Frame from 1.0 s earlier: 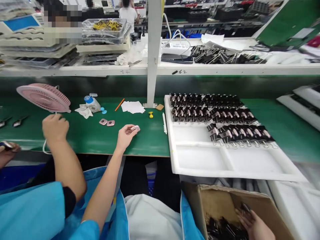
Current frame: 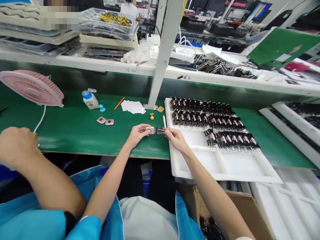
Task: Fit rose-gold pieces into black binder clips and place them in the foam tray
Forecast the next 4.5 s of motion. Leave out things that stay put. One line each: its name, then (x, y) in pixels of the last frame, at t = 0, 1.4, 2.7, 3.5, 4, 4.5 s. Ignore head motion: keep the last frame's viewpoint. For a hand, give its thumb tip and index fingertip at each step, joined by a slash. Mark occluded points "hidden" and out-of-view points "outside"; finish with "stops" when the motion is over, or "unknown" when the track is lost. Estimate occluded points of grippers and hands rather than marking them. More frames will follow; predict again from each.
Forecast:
rose-gold square piece: (150, 130) (147, 126) (150, 128) (151, 134) (151, 137) (152, 137)
black binder clip: (161, 131) (151, 130) (144, 132) (144, 133) (145, 136) (147, 135)
black binder clip: hidden hidden (252, 197) (159, 136) stops
left hand: (151, 131)/(151, 126) (153, 131)/(150, 123) (154, 131)/(151, 125) (153, 136)/(154, 131) (155, 139)/(156, 135) (153, 134)/(153, 127)
right hand: (165, 131)/(160, 131) (214, 150)/(213, 140) (252, 201)/(256, 207) (165, 136)/(161, 135) (164, 137)/(159, 137) (159, 139)/(158, 135)

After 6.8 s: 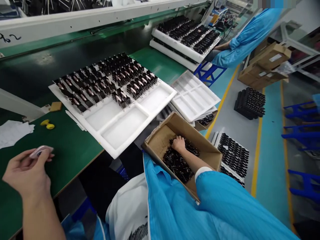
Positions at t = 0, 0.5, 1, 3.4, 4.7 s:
rose-gold square piece: (42, 151) (45, 152) (40, 159) (29, 156) (65, 158)
black binder clip: hidden (176, 127) (77, 130) (34, 163) (62, 163)
black binder clip: hidden hidden hidden (174, 130) (74, 148)
left hand: (53, 150)/(36, 150) (54, 152)/(43, 149) (36, 162)/(37, 155) (50, 157)/(30, 152) (52, 167)/(52, 156)
right hand: (173, 143)/(174, 141) (176, 126)/(176, 130) (61, 139)/(71, 135) (171, 128)/(174, 131) (53, 152)/(64, 152)

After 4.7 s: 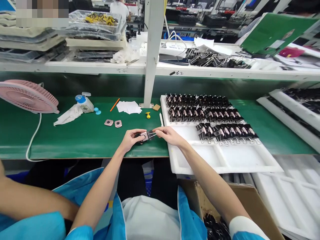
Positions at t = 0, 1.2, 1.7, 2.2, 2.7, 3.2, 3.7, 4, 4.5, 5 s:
rose-gold square piece: (144, 136) (202, 131) (200, 129) (198, 127) stops
black binder clip: (138, 136) (198, 127) (196, 125) stops
black binder clip: (151, 134) (205, 136) (202, 134) (198, 133) stops
rose-gold square piece: (118, 123) (119, 122) (120, 122) (147, 127) (146, 129) (147, 129) (148, 130) stops
black binder clip: hidden hidden hidden hidden hidden hidden hidden (262, 206) (259, 206) (231, 214)
left hand: (145, 137)/(146, 131) (119, 123)/(117, 121) (122, 123)/(117, 120) (149, 131)/(145, 123) (147, 132)/(143, 125) (148, 133)/(143, 125) (149, 132)/(145, 126) stops
right hand: (155, 131)/(152, 134) (202, 134)/(205, 136) (207, 132)/(211, 130) (238, 206)/(239, 209) (233, 217)/(236, 219) (229, 229)/(232, 228) unknown

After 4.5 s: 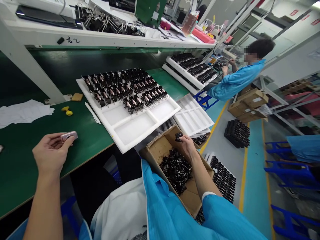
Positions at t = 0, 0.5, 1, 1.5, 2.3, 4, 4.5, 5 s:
rose-gold square piece: (69, 136) (69, 135) (68, 135) (67, 137) (81, 132) (62, 140) (66, 139) (76, 143)
black binder clip: (178, 137) (172, 151) (170, 152) (133, 132) (85, 125) (59, 151) (62, 147) (63, 149)
black binder clip: hidden hidden hidden hidden hidden (178, 134) (88, 124) (87, 135)
left hand: (75, 136)/(68, 132) (75, 136)/(68, 131) (77, 137)/(66, 133) (66, 138)/(58, 137) (71, 135)/(69, 134) (65, 138)/(55, 135) (62, 141)/(60, 136) (66, 146)/(66, 140)
right hand: (179, 137)/(182, 138) (168, 145)/(174, 149) (166, 150)/(170, 152) (132, 128)/(130, 119) (75, 117)/(81, 119) (176, 131)/(177, 137) (82, 126)/(85, 125) (77, 132)/(80, 136)

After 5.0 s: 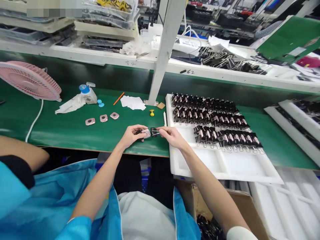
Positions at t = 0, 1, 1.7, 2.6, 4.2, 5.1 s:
rose-gold square piece: (146, 133) (163, 131) (197, 131) (194, 132) stops
black binder clip: (138, 132) (160, 125) (194, 126) stops
black binder clip: (154, 132) (165, 136) (199, 135) (194, 137) stops
rose-gold square piece: (114, 115) hidden (130, 116) (146, 127) (145, 131) (139, 123)
black binder clip: hidden hidden hidden hidden (153, 131) (135, 128)
left hand: (148, 135)/(148, 129) (128, 118)/(125, 113) (136, 120)/(131, 114) (150, 132)/(145, 125) (148, 132)/(147, 128) (149, 129)/(146, 119)
right hand: (159, 130)/(155, 132) (166, 136)/(168, 133) (199, 132)/(203, 131) (221, 221)/(221, 222) (158, 132)/(154, 130) (228, 215)/(229, 213)

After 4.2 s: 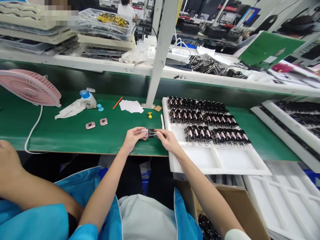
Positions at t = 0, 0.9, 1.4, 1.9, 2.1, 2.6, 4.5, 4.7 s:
rose-gold square piece: (144, 133) (140, 125) (144, 130) (147, 135) (146, 135) (147, 140) (185, 128) (185, 128)
black binder clip: (151, 133) (142, 132) (140, 134) (139, 136) (139, 138) (140, 138) (184, 124) (184, 124)
black binder clip: hidden hidden hidden (201, 155) (165, 135) (154, 140) (185, 134) (185, 134)
rose-gold square piece: hidden hidden (129, 115) (129, 115) (129, 115) (129, 115) hidden (162, 130)
left hand: (147, 133)/(146, 129) (148, 130)/(145, 121) unknown
right hand: (156, 132)/(152, 131) (227, 212)/(228, 210) unknown

